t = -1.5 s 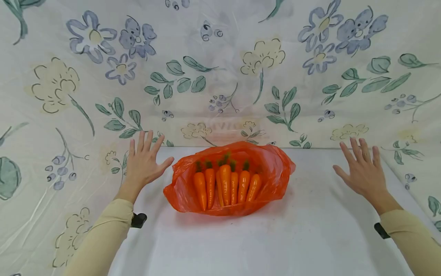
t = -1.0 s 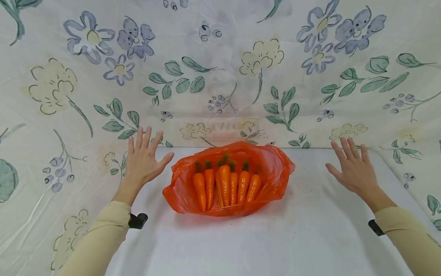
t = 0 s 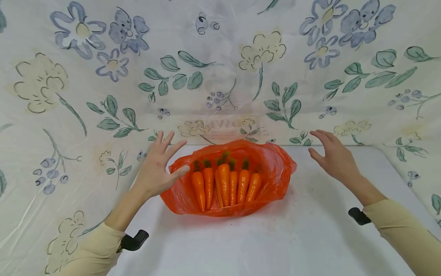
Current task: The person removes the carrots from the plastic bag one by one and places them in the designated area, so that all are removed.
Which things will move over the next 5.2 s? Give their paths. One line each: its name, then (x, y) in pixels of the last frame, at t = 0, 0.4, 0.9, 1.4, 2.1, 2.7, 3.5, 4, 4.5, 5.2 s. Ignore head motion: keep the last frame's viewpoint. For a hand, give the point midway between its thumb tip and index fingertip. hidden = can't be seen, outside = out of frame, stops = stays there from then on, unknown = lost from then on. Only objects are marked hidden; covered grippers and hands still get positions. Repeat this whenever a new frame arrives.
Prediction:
orange carrot with green top: (225, 182) (225, 182) (225, 182) (225, 182) (224, 182) (224, 183) (221, 184) (221, 182) (231, 179) (239, 180)
left hand: (177, 153) (181, 169) (184, 169) (187, 167) (190, 175) (190, 181) (189, 186) stops
right hand: (297, 143) (259, 152) (219, 181) (212, 179) (212, 179) (212, 178) (212, 179) (214, 175) (222, 172) (231, 173)

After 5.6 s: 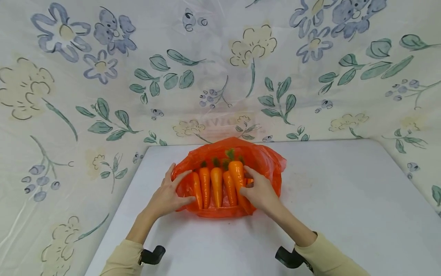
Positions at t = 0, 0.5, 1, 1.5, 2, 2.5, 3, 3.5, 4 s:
orange carrot with green top: (239, 184) (245, 184) (275, 164) (305, 159) (299, 174) (300, 178) stops
right hand: (231, 176) (238, 177) (266, 157) (297, 153) (290, 168) (292, 173) stops

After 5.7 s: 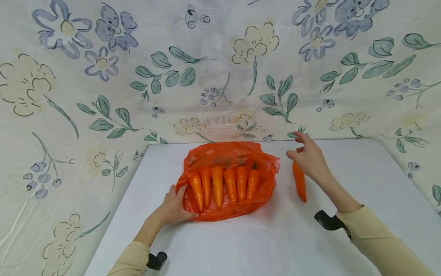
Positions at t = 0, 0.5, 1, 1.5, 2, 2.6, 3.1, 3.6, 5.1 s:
right hand: (279, 142) (270, 137) (249, 137) (231, 151) (214, 174) (220, 179) (221, 181) (217, 182) (216, 185)

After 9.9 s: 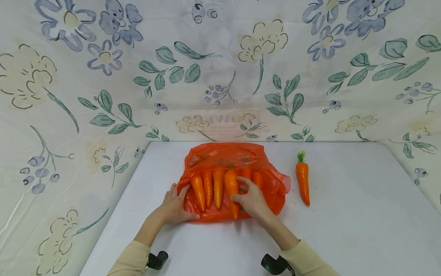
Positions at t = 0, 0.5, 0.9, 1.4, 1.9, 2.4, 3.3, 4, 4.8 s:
orange carrot with green top: (232, 192) (229, 196) (226, 199) (223, 204) (219, 209) (217, 209) (218, 200) (231, 181) (255, 168)
right hand: (223, 186) (219, 190) (216, 193) (214, 198) (209, 202) (206, 203) (209, 193) (222, 176) (247, 162)

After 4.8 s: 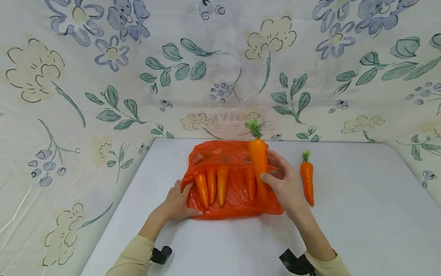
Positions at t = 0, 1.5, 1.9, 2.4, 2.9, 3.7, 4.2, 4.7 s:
orange carrot with green top: (260, 166) (305, 167) (312, 173) (323, 177) (325, 179) (322, 182) stops
right hand: (252, 161) (299, 159) (306, 165) (316, 170) (316, 174) (311, 180) (310, 179) (315, 179)

